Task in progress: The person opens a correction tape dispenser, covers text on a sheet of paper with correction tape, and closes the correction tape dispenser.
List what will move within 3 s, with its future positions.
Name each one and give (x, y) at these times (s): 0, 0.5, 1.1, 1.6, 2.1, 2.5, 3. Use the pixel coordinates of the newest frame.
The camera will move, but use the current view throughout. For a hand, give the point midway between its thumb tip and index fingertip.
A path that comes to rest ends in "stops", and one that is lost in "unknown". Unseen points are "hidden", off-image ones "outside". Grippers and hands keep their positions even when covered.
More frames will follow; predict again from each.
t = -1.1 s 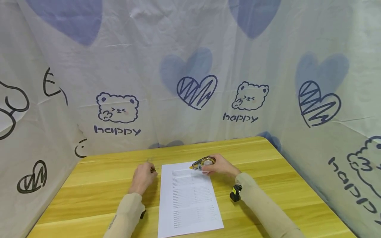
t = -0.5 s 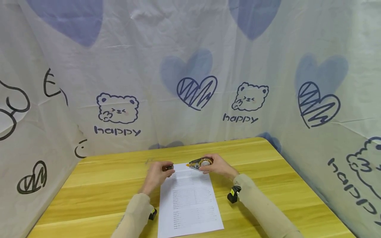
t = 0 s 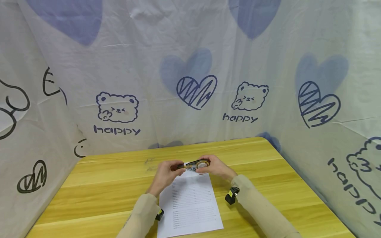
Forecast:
black and yellow correction tape dispenser: (198, 165) (196, 166) (195, 166) (188, 170) (177, 168) (157, 169) (129, 180)
small dark correction tape cap: (177, 167) (179, 167) (179, 167) (178, 160) (171, 153) (155, 155) (131, 167)
left hand: (184, 164) (186, 165) (186, 166) (181, 156) (173, 149) (161, 151) (141, 163)
right hand: (194, 164) (193, 165) (191, 166) (188, 170) (184, 167) (189, 169) (194, 169)

